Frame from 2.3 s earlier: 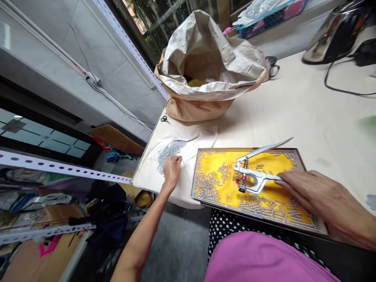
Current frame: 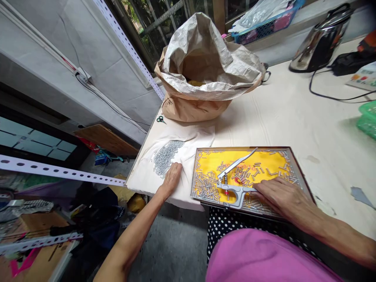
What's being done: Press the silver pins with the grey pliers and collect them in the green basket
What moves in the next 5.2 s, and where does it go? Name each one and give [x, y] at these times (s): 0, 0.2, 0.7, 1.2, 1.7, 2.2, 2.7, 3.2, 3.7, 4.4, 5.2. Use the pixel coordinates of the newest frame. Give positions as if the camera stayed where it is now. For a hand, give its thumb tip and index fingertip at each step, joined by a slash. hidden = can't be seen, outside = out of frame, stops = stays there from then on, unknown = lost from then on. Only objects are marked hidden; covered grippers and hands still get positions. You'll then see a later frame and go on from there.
grey pliers: [236, 183] [236, 184] [238, 186] [238, 185] [238, 184] [241, 181] [238, 178] [236, 175] [234, 176] [237, 172] [239, 174]
silver pin: hidden hidden hidden hidden hidden [166, 176] [197, 180] [222, 186] [224, 189] [227, 185] [227, 184]
left hand: [178, 170]/[182, 172] [178, 170]/[182, 171] [180, 168]/[183, 167] [161, 176]/[160, 179] [163, 178]/[163, 176] [167, 178]/[165, 177] [201, 183]/[198, 180] [229, 187]/[222, 187] [229, 186]/[224, 189] [231, 184]/[227, 186] [229, 187]/[229, 189]

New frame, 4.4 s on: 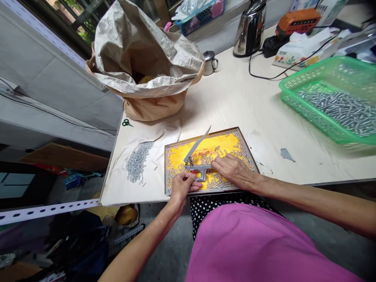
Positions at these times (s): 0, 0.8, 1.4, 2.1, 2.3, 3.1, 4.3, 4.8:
grey pliers: [200, 162] [202, 163] [202, 164] [203, 164] [203, 166] [209, 159] [200, 159] [199, 180]
left hand: [198, 173]/[195, 177] [197, 176]/[197, 179] [196, 177]/[197, 179] [198, 176]/[196, 178] [194, 172]/[192, 176] [208, 165]/[206, 159] [196, 132]/[196, 143] [202, 149]/[203, 161]
right hand: [217, 165]/[216, 169] [212, 172]/[204, 148] [212, 168]/[204, 148] [213, 169]/[207, 153] [213, 170]/[208, 154] [217, 156]/[216, 159] [211, 162]/[213, 158] [213, 152]/[190, 148]

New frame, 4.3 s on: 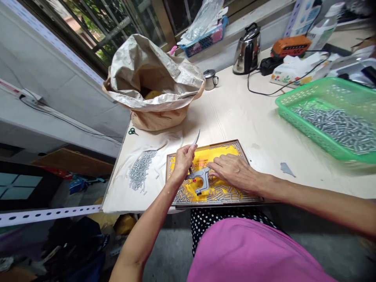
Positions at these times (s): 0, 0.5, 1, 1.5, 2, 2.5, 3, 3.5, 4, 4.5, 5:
grey pliers: [200, 170] [201, 190] [204, 182] [206, 176] [203, 175] [203, 175] [202, 178] [200, 179] [199, 179] [206, 175] [206, 170]
left hand: [197, 144]/[196, 154] [201, 160]/[202, 173] [158, 171]/[161, 173] [145, 195]/[147, 197] [193, 185]/[192, 188] [197, 185]/[194, 190] [195, 188]/[193, 192] [194, 189]/[192, 192] [189, 188]/[188, 186] [202, 177]/[202, 163] [205, 174]/[203, 166]
right hand: [210, 173]/[212, 170] [210, 165]/[188, 160] unknown

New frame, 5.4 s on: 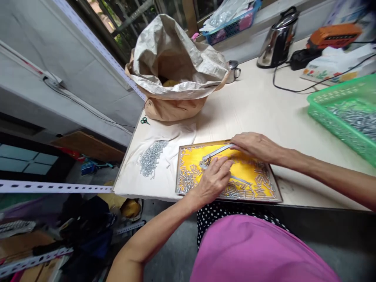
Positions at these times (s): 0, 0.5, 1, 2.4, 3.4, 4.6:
grey pliers: [219, 159] [224, 160] [221, 168] [215, 164] [217, 164] [221, 168]
silver pin: hidden hidden [170, 164] hidden [202, 169] [212, 180]
left hand: [226, 175]/[228, 171] [172, 160]/[172, 159] [172, 165]/[172, 165] unknown
right hand: [231, 147]/[235, 149] [240, 137]/[240, 142] [232, 150]/[237, 153] [163, 171]/[163, 173] [231, 171]/[228, 173] [227, 160]/[226, 153]

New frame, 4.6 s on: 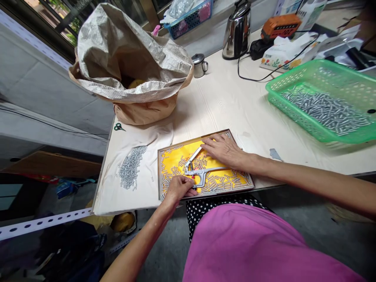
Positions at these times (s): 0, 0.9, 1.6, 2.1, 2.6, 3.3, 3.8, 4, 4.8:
grey pliers: [201, 167] [199, 168] [203, 169] [205, 157] [203, 168] [198, 186] [198, 172] stops
left hand: [198, 180]/[194, 184] [196, 181]/[194, 184] [203, 170]/[200, 154] [203, 162]/[203, 154] [205, 149]/[204, 157] [187, 161]/[191, 170] [149, 180]/[150, 179] [147, 180]/[148, 179] [176, 180]/[176, 182]
right hand: [205, 158]/[203, 151] [212, 171]/[198, 154] [208, 164]/[195, 155] [210, 157]/[207, 154] [205, 160]/[200, 143] [201, 156]/[199, 157] [202, 152]/[207, 151] [204, 152]/[208, 151] [199, 153]/[205, 149]

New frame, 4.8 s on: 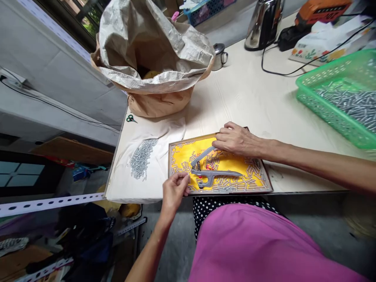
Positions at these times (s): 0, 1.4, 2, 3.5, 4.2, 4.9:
grey pliers: [209, 168] [208, 171] [209, 175] [217, 157] stops
silver pin: [188, 175] [200, 181] [200, 183] hidden hidden hidden
left hand: [188, 175]/[186, 176] [200, 182]/[200, 187] [199, 184]/[200, 187] [215, 161]/[214, 154] [219, 124]/[218, 131] [145, 175]/[146, 177]
right hand: [213, 149]/[219, 146] [215, 174]/[210, 150] [223, 185]/[214, 154] [225, 157]/[220, 153] [234, 153]/[234, 155] [239, 164]/[224, 159]

